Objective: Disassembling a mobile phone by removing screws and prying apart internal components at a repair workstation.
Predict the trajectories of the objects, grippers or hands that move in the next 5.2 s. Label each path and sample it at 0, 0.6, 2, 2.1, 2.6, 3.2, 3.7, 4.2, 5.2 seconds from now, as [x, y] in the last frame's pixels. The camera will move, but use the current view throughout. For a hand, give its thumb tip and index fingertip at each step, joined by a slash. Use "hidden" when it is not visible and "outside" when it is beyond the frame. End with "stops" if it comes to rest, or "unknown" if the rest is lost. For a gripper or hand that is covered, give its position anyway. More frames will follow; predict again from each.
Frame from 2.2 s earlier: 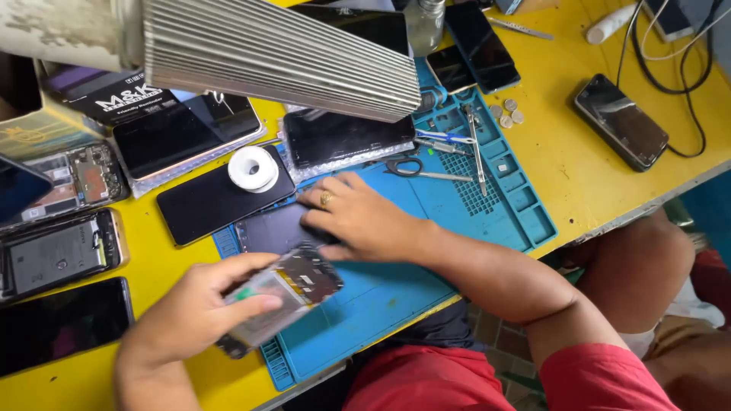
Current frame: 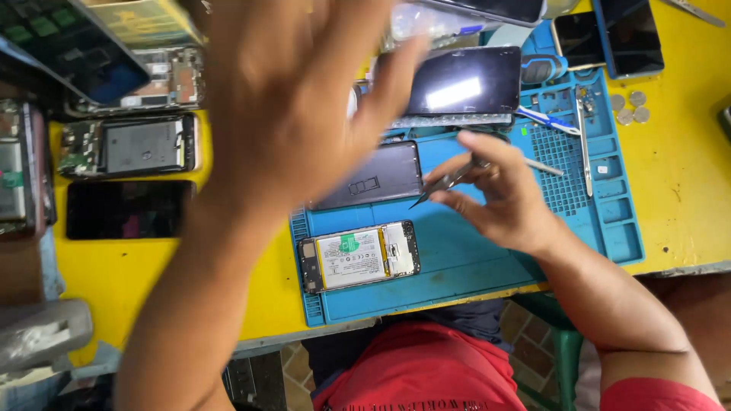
precision screwdriver: [450, 180] [405, 215] [381, 210] [383, 210] [381, 214] [394, 218] [442, 214] [421, 205] [413, 205]
left hand: [416, 17]/outside [380, 223]/[384, 224] [371, 213]/[369, 211] [364, 204]/[359, 202] [367, 190]/[346, 192] [382, 233]/[372, 229] [386, 226]/[378, 243] [388, 220]/[380, 241] [394, 223]/[390, 222]
right hand: [438, 200]/[463, 139] [398, 233]/[397, 192] [410, 214]/[396, 200] [396, 260]/[381, 211] [396, 270]/[380, 215] [417, 230]/[395, 229] [440, 225]/[417, 216] [450, 217]/[451, 181] [428, 228]/[416, 193]

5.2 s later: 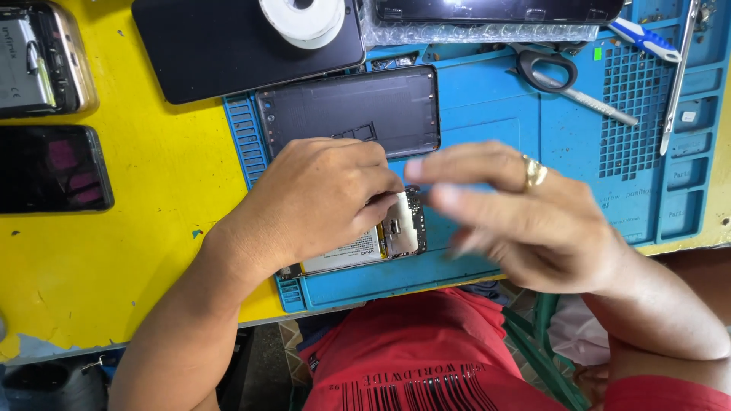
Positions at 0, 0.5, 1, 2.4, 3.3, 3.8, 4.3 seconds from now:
precision screwdriver: [432, 194] [443, 198] hidden [448, 199] [462, 210] [463, 219] hidden
left hand: [395, 197]/[389, 193] [390, 200]/[387, 196] [358, 163]/[357, 160] [392, 183]/[383, 188] [394, 188]/[387, 187] [402, 194]/[395, 190] [397, 196]/[381, 200]
right hand: [449, 222]/[442, 186] [441, 249]/[454, 171] [436, 268]/[436, 196] [472, 192]/[470, 183] [454, 247]/[453, 220] [465, 223]/[448, 241] unknown

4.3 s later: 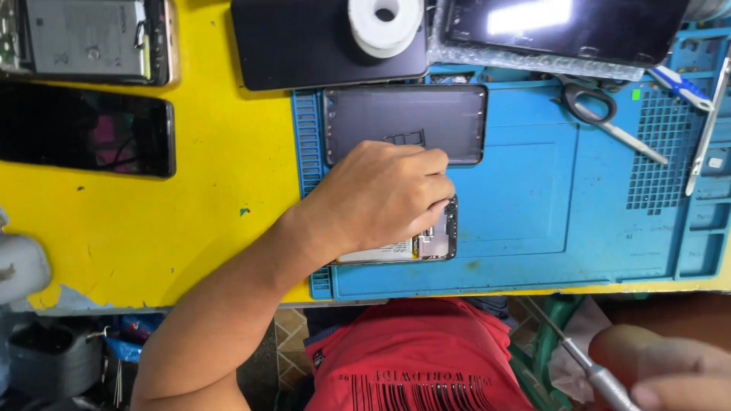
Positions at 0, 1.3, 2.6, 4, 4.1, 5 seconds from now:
precision screwdriver: hidden [503, 254] [500, 249] [526, 258] [511, 253] [498, 251]
left hand: [441, 201]/[425, 202] [416, 181]/[410, 170] [422, 193]/[405, 195] [433, 207]/[419, 204] [434, 207]/[419, 202] [430, 205]/[425, 198]

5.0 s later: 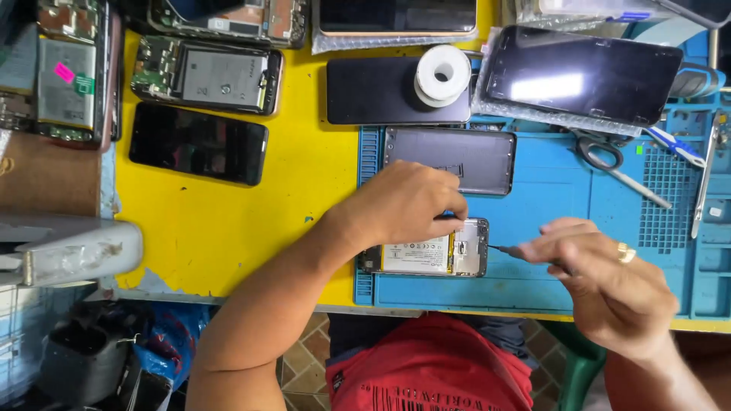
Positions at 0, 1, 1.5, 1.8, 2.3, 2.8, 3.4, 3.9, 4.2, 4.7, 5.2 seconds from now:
precision screwdriver: [523, 253] [536, 251] [521, 255] [529, 262] [526, 263] [527, 263] [525, 264] [528, 264] [518, 261] [515, 266] [535, 294]
right hand: [547, 280]/[546, 263] [536, 271]/[553, 247] [561, 274]/[571, 259] [536, 281]/[558, 265] [541, 295]/[542, 281] [542, 295]/[546, 281] [531, 313]/[542, 277] [521, 301]/[541, 272] [559, 282]/[582, 269] [560, 290]/[569, 278] [535, 325]/[527, 311]

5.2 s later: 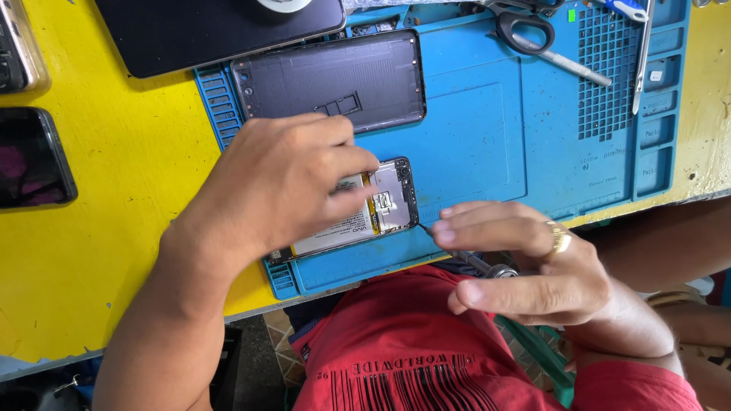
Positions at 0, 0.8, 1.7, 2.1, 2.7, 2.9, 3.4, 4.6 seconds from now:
precision screwdriver: [468, 258] [490, 269] [468, 254] [467, 258] [468, 262] [479, 265] [514, 292] [564, 147]
left hand: [372, 188]/[362, 175] [386, 244]/[375, 189] [378, 165]/[357, 157] [377, 161]/[355, 157] [398, 189]/[380, 185] [422, 229]/[407, 237] [433, 238]/[418, 260] [376, 115]/[366, 125]
right hand: [475, 296]/[461, 287] [485, 301]/[473, 285] [485, 274]/[479, 277] [486, 302]/[476, 296] [476, 309]/[481, 285] [494, 304]/[483, 298] [510, 309]/[514, 317] [555, 153]/[661, 101]

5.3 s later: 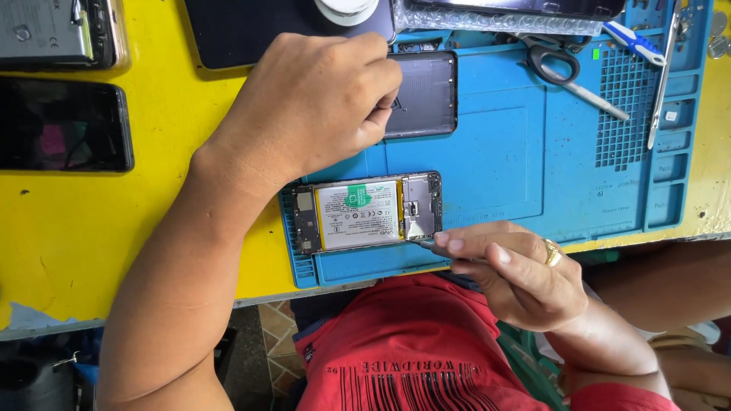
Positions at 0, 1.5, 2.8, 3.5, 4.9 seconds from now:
precision screwdriver: [440, 247] [444, 265] [446, 264] [484, 254] [493, 280]
left hand: [380, 90]/[371, 99] [404, 154]/[386, 154] [402, 239]/[395, 255] [417, 238]/[405, 266] [396, 209]/[382, 212]
right hand: [463, 259]/[495, 250] [457, 303]/[449, 298] [470, 313]/[461, 305] [531, 259]/[548, 266] [486, 319]/[474, 297]

